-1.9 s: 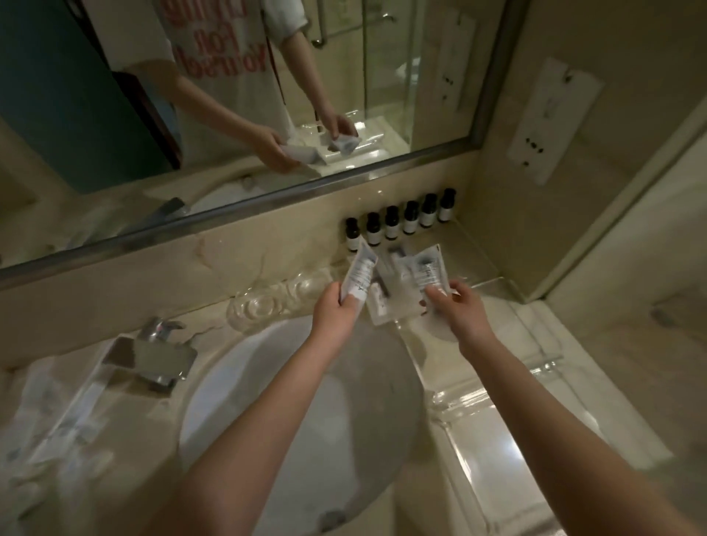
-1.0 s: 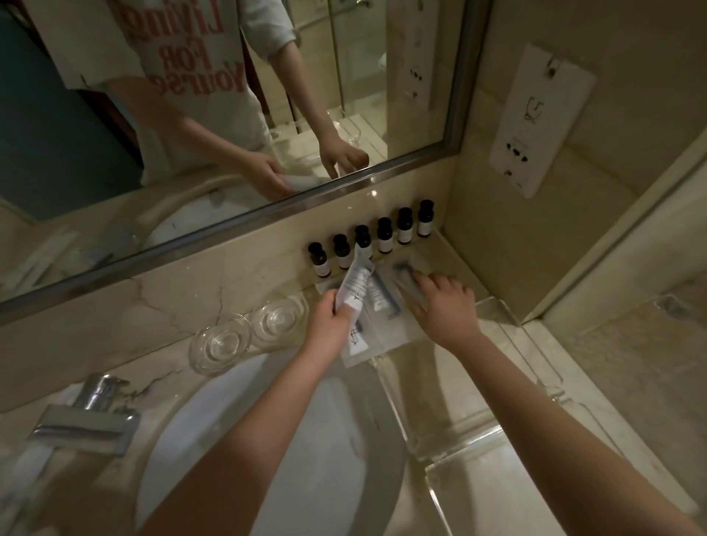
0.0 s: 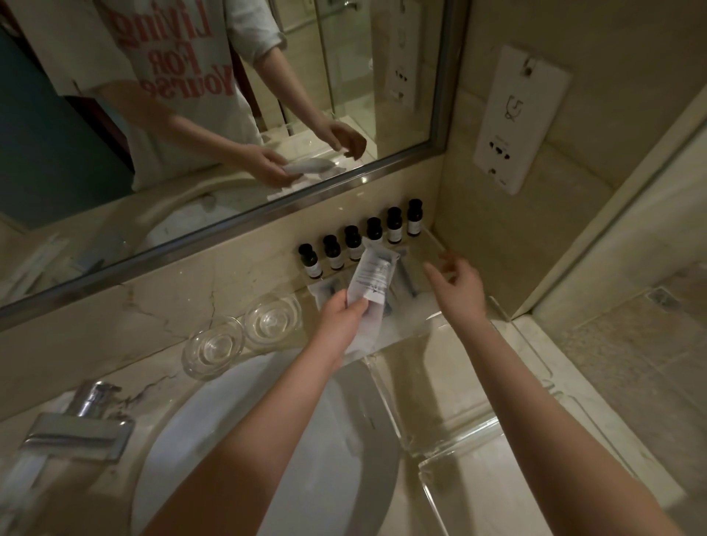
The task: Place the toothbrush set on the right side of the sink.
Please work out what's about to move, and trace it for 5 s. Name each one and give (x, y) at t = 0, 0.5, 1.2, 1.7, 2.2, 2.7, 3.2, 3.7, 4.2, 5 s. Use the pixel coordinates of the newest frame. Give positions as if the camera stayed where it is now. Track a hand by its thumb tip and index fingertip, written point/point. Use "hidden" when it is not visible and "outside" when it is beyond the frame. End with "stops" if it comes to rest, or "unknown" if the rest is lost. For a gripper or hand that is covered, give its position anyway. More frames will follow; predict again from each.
frosted razor kit packet: (370, 290) (400, 282) (454, 265) (438, 265) (440, 270) (442, 269) (436, 262) (434, 259) (439, 264) (439, 264)
left hand: (365, 298)/(371, 291) (409, 324)/(377, 268) (412, 282)/(406, 283) (408, 277)/(400, 256) (389, 288)/(408, 260) (404, 284)/(401, 249) (422, 299)/(405, 257) (421, 299)/(406, 257) (385, 294)/(367, 257) (125, 528)/(105, 486)
right hand: (425, 263)/(440, 259) (420, 251)/(430, 254) (439, 228)/(447, 230) (423, 245)/(435, 238) (425, 296)/(439, 301) (450, 293)/(456, 286) (433, 262)/(434, 253) (435, 266)/(439, 253) (419, 279)/(428, 251) (175, 512)/(175, 461)

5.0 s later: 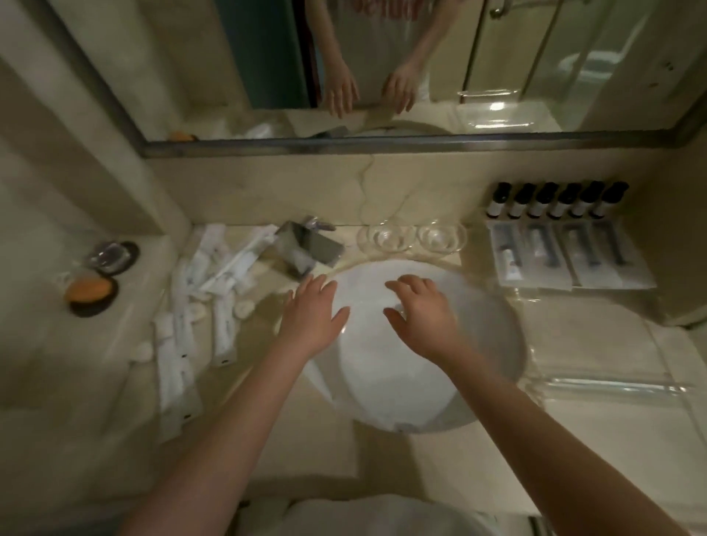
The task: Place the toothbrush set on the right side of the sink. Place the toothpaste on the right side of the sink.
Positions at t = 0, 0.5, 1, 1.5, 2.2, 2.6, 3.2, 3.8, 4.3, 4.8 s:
long white toiletry packet: (224, 328) (224, 328) (220, 313) (227, 317) (234, 312) (316, 291) (468, 318) (608, 313) (595, 315) (579, 309)
long white toiletry packet: (168, 376) (168, 376) (165, 370) (163, 372) (164, 335) (250, 300) (439, 271) (583, 257) (538, 271) (538, 271)
left hand: (347, 304)/(332, 278) (196, 353)/(181, 339) (176, 359)/(160, 360) (170, 359)/(161, 359) (168, 338)/(172, 341) (272, 288)/(270, 297) (461, 278)/(452, 281) (594, 272)/(586, 269) (541, 283)/(539, 289) (541, 279)/(542, 285)
right hand: (386, 307)/(389, 281) (249, 336)/(251, 322) (200, 345)/(219, 310) (217, 333)/(233, 316) (239, 330)/(246, 326) (323, 312)/(316, 321) (472, 350)/(461, 351) (600, 310)/(603, 313) (599, 313)/(601, 317) (591, 302)/(595, 306)

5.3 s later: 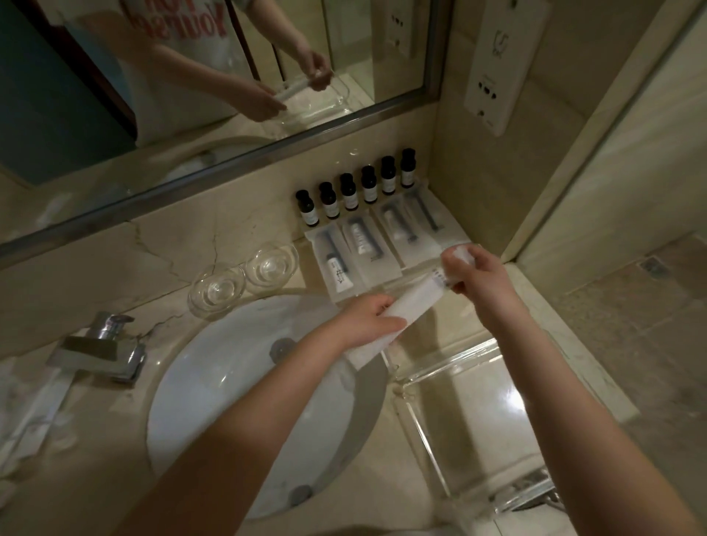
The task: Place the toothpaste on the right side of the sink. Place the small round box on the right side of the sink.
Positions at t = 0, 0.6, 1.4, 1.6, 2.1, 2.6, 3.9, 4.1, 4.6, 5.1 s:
long white toiletry packet: (407, 309) (433, 301) (424, 308) stops
small round white box: outside outside outside outside outside outside (27, 473) (64, 443) (165, 308) (179, 287)
small round white box: (63, 439) (63, 439) (63, 439) (63, 439) (63, 439) (63, 439) (72, 435) (102, 419) (222, 298) (222, 277)
left hand: (403, 322)/(402, 314) (389, 323)/(394, 307) (343, 320)/(340, 297) (290, 355)/(283, 323) (118, 487)/(107, 463) outside (17, 486)/(2, 475) (52, 458)/(40, 439) (159, 320)/(147, 288) (174, 294)/(169, 280)
right hand: (443, 257)/(443, 259) (461, 289)/(477, 274) (387, 306)/(392, 276) (337, 338)/(342, 308) (170, 458)/(177, 425) (53, 484)/(66, 444) (58, 466)/(56, 429) (90, 444)/(92, 409) (218, 316)/(214, 288) (223, 276)/(214, 271)

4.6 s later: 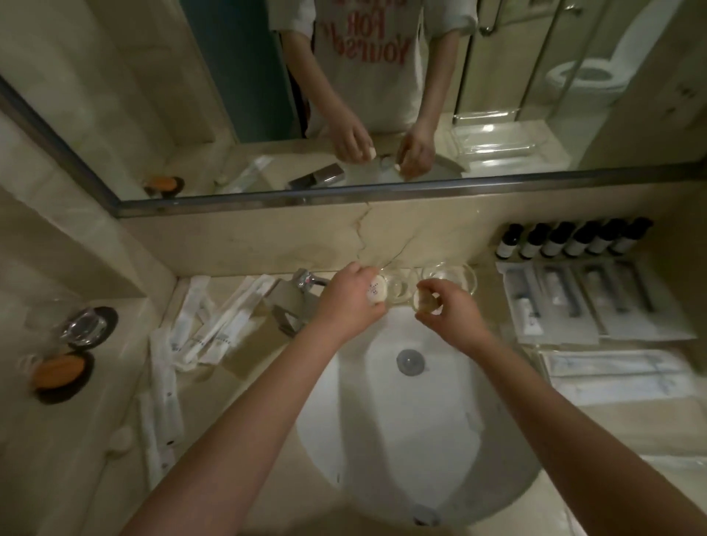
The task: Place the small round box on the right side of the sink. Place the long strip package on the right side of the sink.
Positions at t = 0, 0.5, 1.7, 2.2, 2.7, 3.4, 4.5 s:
small round white box: (377, 290) (372, 269) (386, 279) stops
small round white box: (423, 300) (402, 277) (404, 281) stops
left hand: (383, 300)/(376, 268) (373, 279)/(368, 264) (387, 287)/(385, 271) (387, 286)/(383, 266) (374, 274)/(364, 253) (237, 391)/(226, 366) (163, 463)/(159, 479)
right hand: (417, 314)/(418, 288) (407, 277)/(396, 268) (399, 287)/(404, 269) (398, 286)/(404, 259) (406, 270)/(410, 252) (300, 395)/(300, 366) (159, 407)/(182, 382)

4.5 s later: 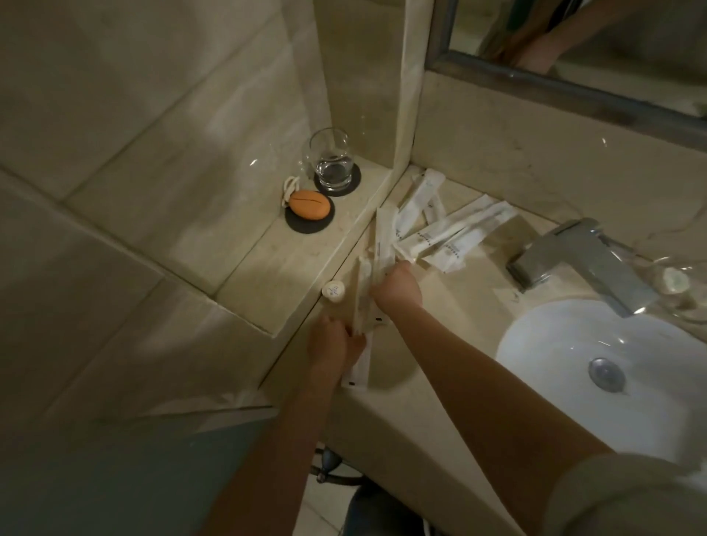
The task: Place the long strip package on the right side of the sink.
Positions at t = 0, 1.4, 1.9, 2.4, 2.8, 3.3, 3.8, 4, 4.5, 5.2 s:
long white toiletry packet: (383, 260) outside outside outside outside outside outside outside outside outside
long white toiletry packet: (360, 320) outside outside outside outside outside outside outside outside outside
left hand: (364, 334)/(353, 344) outside outside outside outside outside outside outside outside outside
right hand: (376, 285)/(396, 272) outside outside outside outside outside outside outside outside outside

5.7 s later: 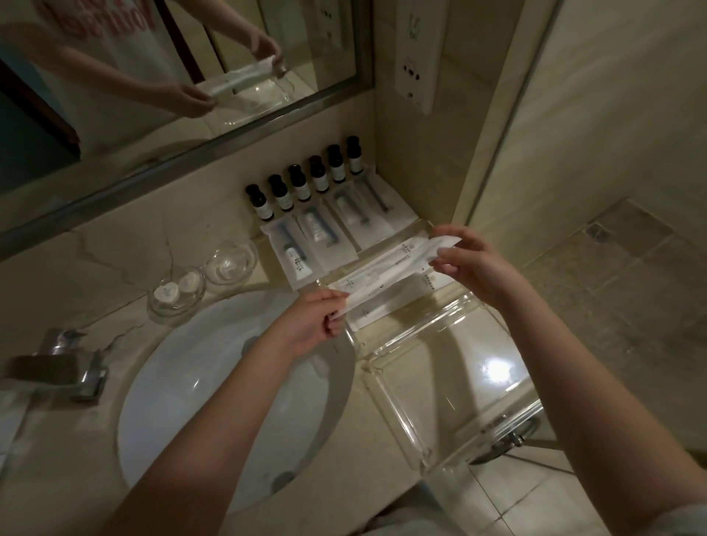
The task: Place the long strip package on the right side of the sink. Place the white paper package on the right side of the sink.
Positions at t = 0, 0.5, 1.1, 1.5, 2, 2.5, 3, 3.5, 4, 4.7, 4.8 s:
long white toiletry packet: (392, 274) (397, 276) (405, 307) (405, 306) (405, 303) (406, 304) (389, 316) stops
left hand: (344, 304)/(350, 298) (355, 299)/(358, 302) (371, 333)/(369, 317) (378, 329)/(381, 309) (383, 324)/(383, 301) (386, 324)/(384, 300) (371, 321)/(360, 300) (366, 319)/(351, 294) (343, 313)/(337, 286) (80, 456)/(66, 433) (34, 479)/(21, 460)
right hand: (435, 256)/(432, 236) (439, 251)/(445, 253) (444, 285)/(458, 270) (434, 287)/(443, 281) (431, 296)/(428, 287) (433, 293)/(427, 279) (399, 307)/(394, 274) (398, 304)/(394, 277) (378, 299)/(375, 265) (129, 430)/(121, 401) (83, 448)/(74, 423)

